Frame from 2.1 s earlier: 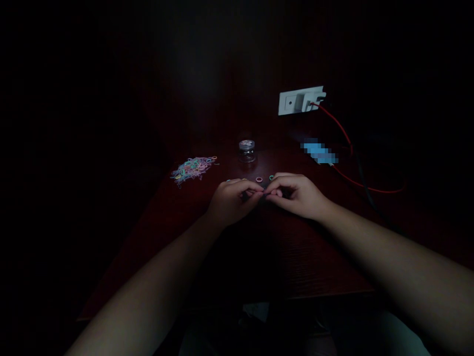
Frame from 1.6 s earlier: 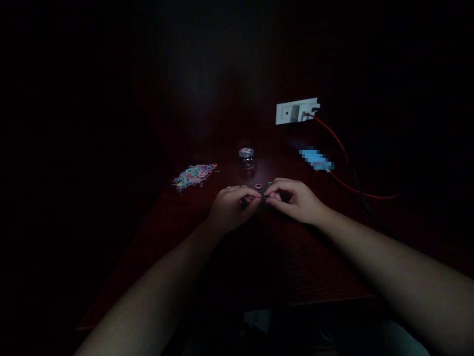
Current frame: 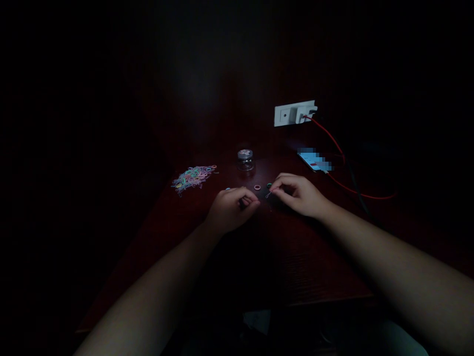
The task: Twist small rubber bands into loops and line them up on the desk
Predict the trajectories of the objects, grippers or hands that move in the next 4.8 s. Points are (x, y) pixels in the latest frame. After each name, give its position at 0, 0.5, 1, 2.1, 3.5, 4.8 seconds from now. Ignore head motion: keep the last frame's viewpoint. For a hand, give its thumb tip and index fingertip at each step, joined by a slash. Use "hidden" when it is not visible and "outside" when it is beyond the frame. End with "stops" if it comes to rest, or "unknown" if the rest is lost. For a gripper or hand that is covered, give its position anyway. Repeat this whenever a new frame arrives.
small pink-purple rubber band: (268, 196) (271, 206) stops
small tangle of blue and purple rubber bands: hidden hidden hidden hidden (260, 197) (266, 208)
left hand: (257, 203)/(256, 203) (256, 201)/(256, 202) (254, 199)/(254, 200) (201, 195)/(202, 189) (255, 200)/(259, 197) (257, 205)/(260, 206)
right hand: (273, 193)/(270, 194) (272, 202)/(269, 206) (273, 201)/(264, 199) (273, 199)/(266, 200) (264, 200)/(262, 203) (285, 176)/(281, 178)

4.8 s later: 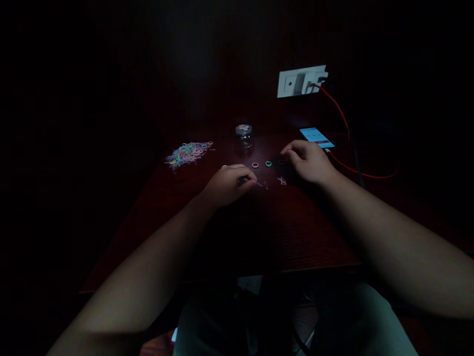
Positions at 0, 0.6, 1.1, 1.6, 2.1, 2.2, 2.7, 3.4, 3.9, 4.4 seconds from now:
small tangle of blue and purple rubber bands: (263, 185) (258, 182) (259, 181) (260, 180) (257, 180) (258, 180) (255, 173) (254, 171) (257, 177) (258, 175)
left hand: (254, 182)/(257, 183) (254, 181)/(256, 182) (254, 180)/(255, 182) (253, 181)/(254, 182) (252, 180)/(253, 181) (252, 180)/(252, 181) (242, 171)/(242, 173) (238, 167)/(237, 169) (253, 176)/(254, 177) (242, 170)/(242, 173)
right hand: (285, 153)/(281, 156) (262, 185)/(260, 185) (265, 183)/(263, 185) (267, 182)/(269, 177) (263, 183)/(263, 185) (263, 183)/(263, 184) (266, 177)/(267, 179) (268, 175)/(269, 178) (261, 181)/(257, 176) (270, 174)/(274, 178)

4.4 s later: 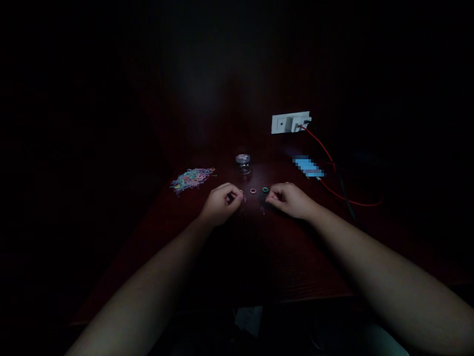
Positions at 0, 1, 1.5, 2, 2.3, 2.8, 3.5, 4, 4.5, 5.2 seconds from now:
left hand: (241, 196)/(241, 198) (252, 202)/(254, 202) (253, 204)/(254, 205) (250, 205)/(251, 206) (252, 205)/(251, 205) (249, 204)/(250, 205) stops
right hand: (267, 200)/(270, 203) (261, 203)/(258, 202) (262, 202)/(260, 204) (262, 199)/(262, 201) (260, 201)/(260, 203) (261, 204)/(260, 207) (262, 206)/(261, 207) (263, 206)/(262, 207) (260, 211)/(261, 209) (261, 206)/(260, 209)

